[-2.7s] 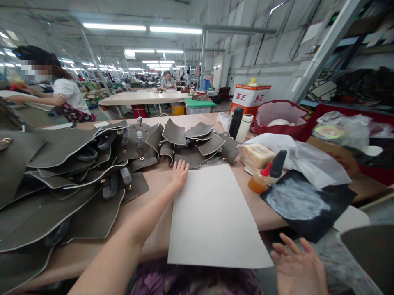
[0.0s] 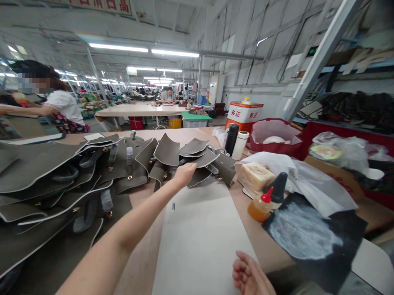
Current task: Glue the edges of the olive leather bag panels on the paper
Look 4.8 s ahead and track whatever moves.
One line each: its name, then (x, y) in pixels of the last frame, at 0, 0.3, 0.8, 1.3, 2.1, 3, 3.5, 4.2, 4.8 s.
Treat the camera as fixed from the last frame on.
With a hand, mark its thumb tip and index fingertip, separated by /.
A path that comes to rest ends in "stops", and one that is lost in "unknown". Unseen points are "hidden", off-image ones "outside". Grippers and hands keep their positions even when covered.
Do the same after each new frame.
olive leather bag panel: (205, 159) (201, 249) outside outside outside outside outside outside outside
left hand: (195, 172)/(199, 169) (162, 285)/(180, 271) (153, 265)/(158, 255) outside/(157, 277) outside (155, 293)/(161, 277) outside/(162, 282) outside/(161, 285) (149, 288)/(158, 263)
right hand: (245, 255)/(236, 252) (225, 254)/(213, 247) outside/(196, 278) (206, 290)/(204, 279) (208, 276)/outside (215, 291)/outside outside (203, 287)/outside outside

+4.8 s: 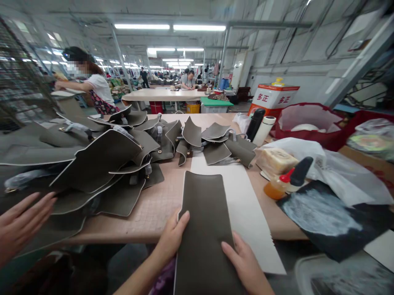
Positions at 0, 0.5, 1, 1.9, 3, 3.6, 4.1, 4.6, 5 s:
olive leather bag panel: (191, 132) (191, 132) (191, 132) (190, 130) (197, 229) (209, 229) hidden hidden hidden
olive leather bag panel: (216, 153) (216, 153) (216, 153) (216, 153) (216, 153) (216, 153) (216, 153) (214, 145) (203, 226)
olive leather bag panel: (98, 161) (100, 160) (97, 149) (94, 160) (98, 151) stops
left hand: (187, 213)/(191, 204) (102, 164)/(73, 157) (98, 144)/(76, 141) (101, 140)/(94, 136) (185, 216)/(183, 210) (195, 216)/(196, 215) (218, 170)/(219, 163) (203, 156)/(209, 151) (193, 269)/(200, 244)

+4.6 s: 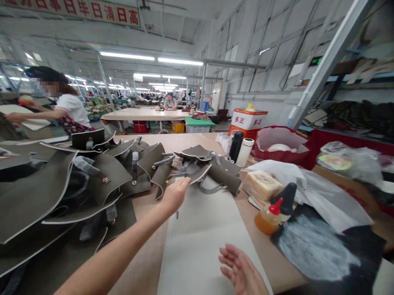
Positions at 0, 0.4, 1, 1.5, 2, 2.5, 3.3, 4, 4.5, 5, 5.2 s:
olive leather bag panel: (197, 173) outside outside outside outside outside outside outside outside outside outside
left hand: (183, 189)/(190, 182) outside outside outside outside outside outside/(165, 289) outside outside outside outside

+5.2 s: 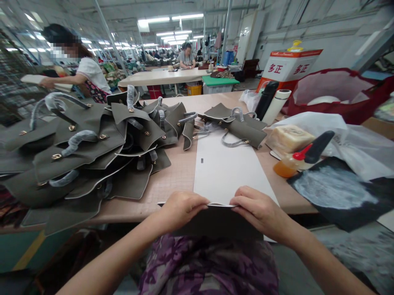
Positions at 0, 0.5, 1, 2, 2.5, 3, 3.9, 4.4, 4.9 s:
olive leather bag panel: (214, 221) (215, 218) (208, 219) (208, 255) (213, 269) (215, 232) (244, 208) hidden hidden
olive leather bag panel: (248, 131) (248, 131) (248, 131) (248, 131) (248, 131) (248, 131) (248, 131) (248, 131) (241, 121)
left hand: (203, 207)/(209, 205) (214, 203)/(217, 204) (195, 207)/(194, 206) (195, 217)/(196, 214) (215, 222)/(221, 215) (185, 208)/(192, 185) (237, 174)/(233, 173) (236, 164)/(235, 165) (208, 158)/(209, 161)
right hand: (237, 207)/(233, 210) (229, 202)/(230, 205) (231, 211)/(230, 210) (229, 230)/(230, 233) (228, 224)/(232, 234) (242, 190)/(250, 207) (267, 218)/(257, 212) unknown

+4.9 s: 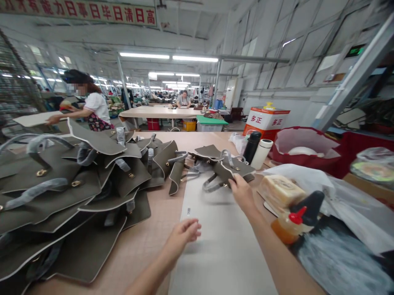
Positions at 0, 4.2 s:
olive leather bag panel: (233, 171) outside
left hand: (196, 222)/(197, 222) outside
right hand: (232, 184)/(230, 181) outside

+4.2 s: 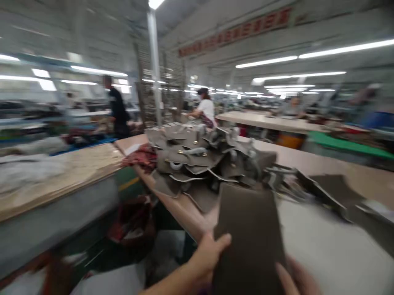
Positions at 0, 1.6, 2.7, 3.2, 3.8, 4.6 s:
olive leather bag panel: (248, 242) hidden (265, 241) (301, 288) outside (296, 289)

